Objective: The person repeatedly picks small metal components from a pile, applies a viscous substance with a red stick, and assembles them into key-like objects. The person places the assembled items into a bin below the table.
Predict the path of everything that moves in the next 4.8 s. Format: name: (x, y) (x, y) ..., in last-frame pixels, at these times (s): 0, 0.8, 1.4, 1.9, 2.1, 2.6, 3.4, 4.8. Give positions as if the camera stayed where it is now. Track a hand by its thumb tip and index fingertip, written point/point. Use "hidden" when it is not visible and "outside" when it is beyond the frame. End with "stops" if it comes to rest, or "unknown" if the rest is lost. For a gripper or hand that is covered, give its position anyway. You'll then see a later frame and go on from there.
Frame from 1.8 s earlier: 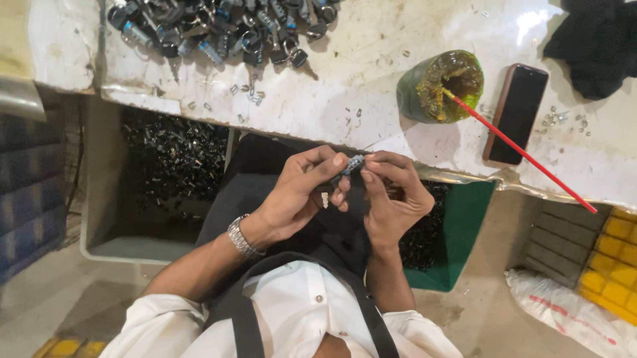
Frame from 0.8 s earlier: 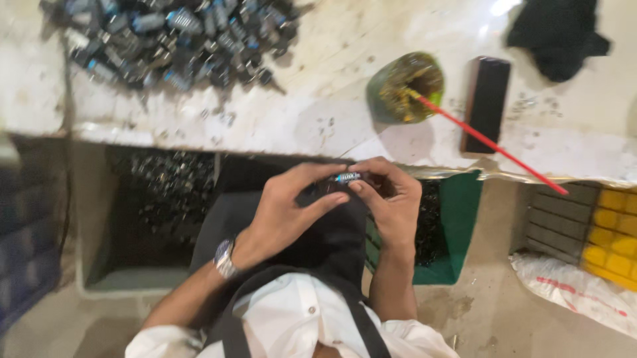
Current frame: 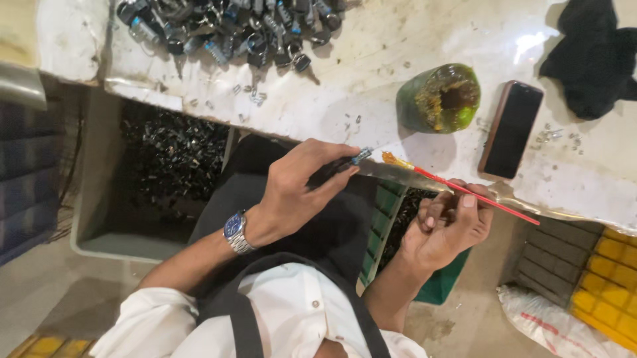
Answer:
red-handled grease brush: (460, 189) (508, 169) stops
lock cylinder with keys: hidden hidden hidden hidden hidden (279, 83) (358, 173) (284, 155)
left hand: (350, 170)/(350, 148) (240, 126)/(233, 111) (259, 72)/(249, 68) (269, 76)/(264, 62) (274, 86)/(263, 61) (277, 85)/(275, 60) (349, 187)/(356, 162) (287, 159)/(281, 140)
right hand: (471, 199)/(469, 193) (453, 154)/(452, 151) (337, 156)/(346, 129) (373, 139)/(378, 130) (390, 149)/(390, 143) (376, 160)/(374, 154) (362, 174)/(374, 173) (511, 182)/(506, 177)

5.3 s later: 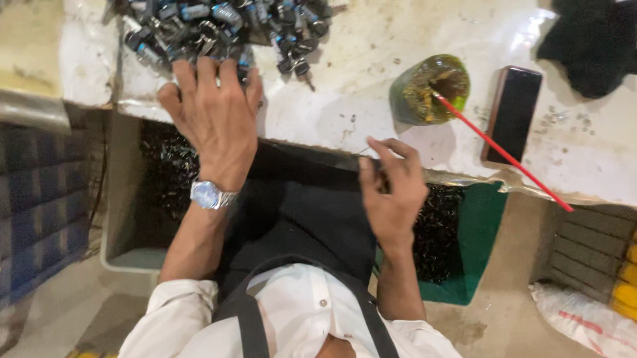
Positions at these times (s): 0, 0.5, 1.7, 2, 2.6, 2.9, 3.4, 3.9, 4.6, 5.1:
red-handled grease brush: (503, 151) (503, 151) (511, 165) (461, 174) (499, 154) (494, 157) stops
lock cylinder with keys: (242, 73) (324, 158) (363, 166) (349, 154) hidden hidden hidden hidden hidden hidden
lock cylinder with keys: hidden hidden hidden hidden hidden hidden hidden (285, 53) (358, 154) (357, 156)
left hand: (256, 76)/(228, 70) (315, 165)/(321, 153) (351, 180)/(352, 158) (345, 168)/(342, 145) (235, 162)/(230, 139) (298, 74)/(287, 41) (264, 103)/(262, 55) (290, 68)/(286, 59) (356, 170)/(355, 147) (343, 173)/(355, 157)
right hand: (362, 163)/(371, 144) (368, 162)/(373, 156) (503, 159)/(507, 150) (484, 181)/(477, 174) (484, 138)/(481, 136) (402, 156)/(403, 151) (336, 163)/(338, 153) (358, 167)/(361, 157) (370, 154)/(377, 147) (361, 164)/(371, 157)

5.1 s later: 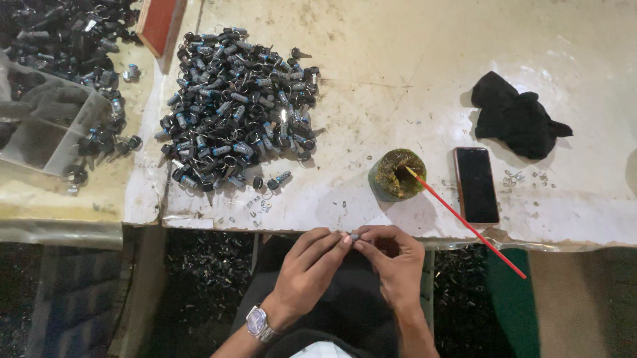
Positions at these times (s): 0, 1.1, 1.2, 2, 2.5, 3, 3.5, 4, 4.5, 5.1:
red-handled grease brush: (466, 223) (430, 244) (472, 243) (462, 222) stops
lock cylinder with keys: (351, 238) (333, 236) (324, 239) hidden hidden hidden hidden hidden hidden hidden
lock cylinder with keys: (277, 181) (277, 181) (277, 181) (263, 198) (305, 224) (310, 232) (333, 237) (335, 240) hidden hidden
lock cylinder with keys: hidden hidden hidden hidden (234, 182) (234, 182) (234, 182) (234, 182) (234, 182) (249, 155)
left hand: (342, 253)/(347, 237) (333, 246)/(327, 227) (323, 251)/(316, 232) (271, 201)/(265, 192) (306, 229)/(305, 218) (305, 232)/(314, 223) (328, 252)/(326, 230) (332, 254)/(329, 234) (243, 258)/(239, 243) (244, 157)/(242, 147)
right hand: (358, 245)/(365, 237) (438, 243)/(433, 241) (472, 238)/(462, 236) (327, 234)/(332, 210) (344, 218)/(343, 210) (346, 210)/(352, 211) (349, 243)/(350, 236) (346, 240)/(351, 234) (352, 235)/(354, 229) (358, 242)/(358, 237)

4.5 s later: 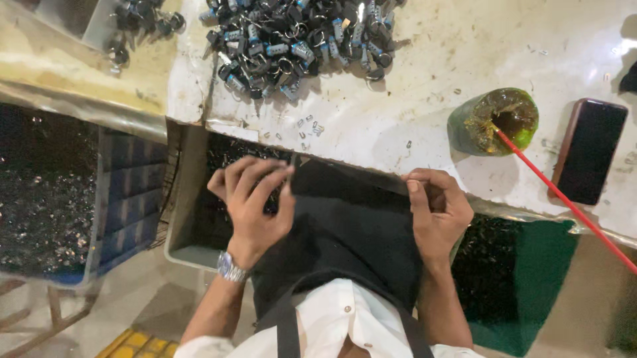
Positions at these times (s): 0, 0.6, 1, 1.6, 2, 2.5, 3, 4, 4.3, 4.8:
red-handled grease brush: (567, 201) (567, 201) (567, 201) (567, 201) (567, 201) (602, 234) (502, 211) (551, 173) (567, 189) (567, 189)
lock cylinder with keys: (288, 91) (314, 57) (405, 174) (402, 186) (404, 189) (387, 171) (387, 179) (295, 174) hidden hidden
lock cylinder with keys: hidden hidden hidden (291, 92) (291, 92) (291, 92) (291, 92) (291, 92) (291, 92) (276, 98)
left hand: (287, 180)/(286, 164) (306, 58)/(306, 43) (393, 178)/(393, 159) (395, 196)/(399, 179) (397, 198)/(403, 184) (383, 180)/(383, 160) (389, 190)/(385, 167) (302, 177)/(294, 160) (288, 140)/(287, 121) (286, 94)/(266, 90)
right hand: (414, 180)/(418, 174) (419, 190)/(421, 185) (419, 190)/(427, 184) (406, 194)/(416, 188) (406, 199)/(417, 189) (583, 213)/(590, 204) (511, 216)/(516, 213) (574, 194)/(574, 191) (500, 178)/(499, 178) (393, 177)/(410, 147)

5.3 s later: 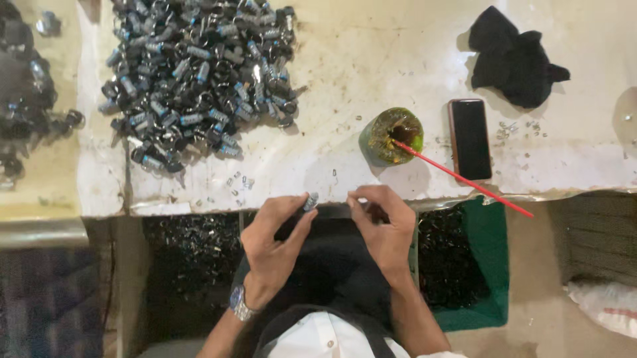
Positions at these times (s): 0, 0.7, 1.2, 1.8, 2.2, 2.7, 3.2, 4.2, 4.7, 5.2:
red-handled grease brush: (463, 179) (463, 179) (463, 179) (463, 179) (467, 178) (419, 191) (403, 202) (464, 186) stops
lock cylinder with keys: (310, 203) (333, 212) (328, 210) (266, 195) (288, 198) (306, 196) (304, 199) hidden hidden hidden
lock cylinder with keys: (227, 148) (227, 148) (227, 148) (227, 148) (227, 148) (227, 148) (227, 148) (227, 148) (232, 150) (212, 141)
left hand: (312, 213)/(301, 195) (329, 224)/(327, 209) (323, 227)/(322, 211) (270, 202)/(259, 187) (288, 209)/(277, 192) (311, 203)/(300, 187) (310, 208)/(297, 191) (217, 216)/(224, 198) (228, 177)/(232, 165) (211, 163)/(206, 140)
right hand: (351, 202)/(357, 195) (341, 216)/(346, 207) (336, 215)/(341, 206) (396, 220)/(400, 220) (460, 173)/(461, 164) (447, 197)/(435, 191) (428, 204)/(419, 200) (443, 189)/(449, 174) (336, 199)/(337, 180) (316, 153)/(344, 123)

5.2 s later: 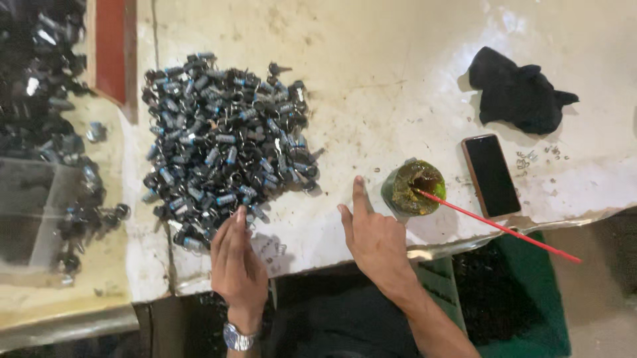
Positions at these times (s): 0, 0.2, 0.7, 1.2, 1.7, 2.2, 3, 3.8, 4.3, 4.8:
lock cylinder with keys: (245, 217) (238, 225) (344, 258) (361, 265) (369, 275) (373, 275) (372, 274) (355, 261) (355, 242) (354, 269)
left hand: (244, 236)/(239, 217) (241, 233)/(228, 219) (346, 268)/(335, 252) (362, 279)/(354, 262) (368, 287)/(360, 276) (372, 290)/(366, 274) (371, 288)/(364, 270) (357, 279)/(349, 261) (351, 269)/(347, 252) (357, 273)/(348, 257)
right hand: (340, 209)/(362, 175) (329, 252)/(337, 214) (362, 261)/(361, 251) (369, 263)/(372, 254) (376, 274)/(382, 267) (378, 279)/(387, 271) (393, 269)/(394, 266) (381, 245)/(381, 241) (368, 232)/(367, 227) (418, 233)/(419, 227)

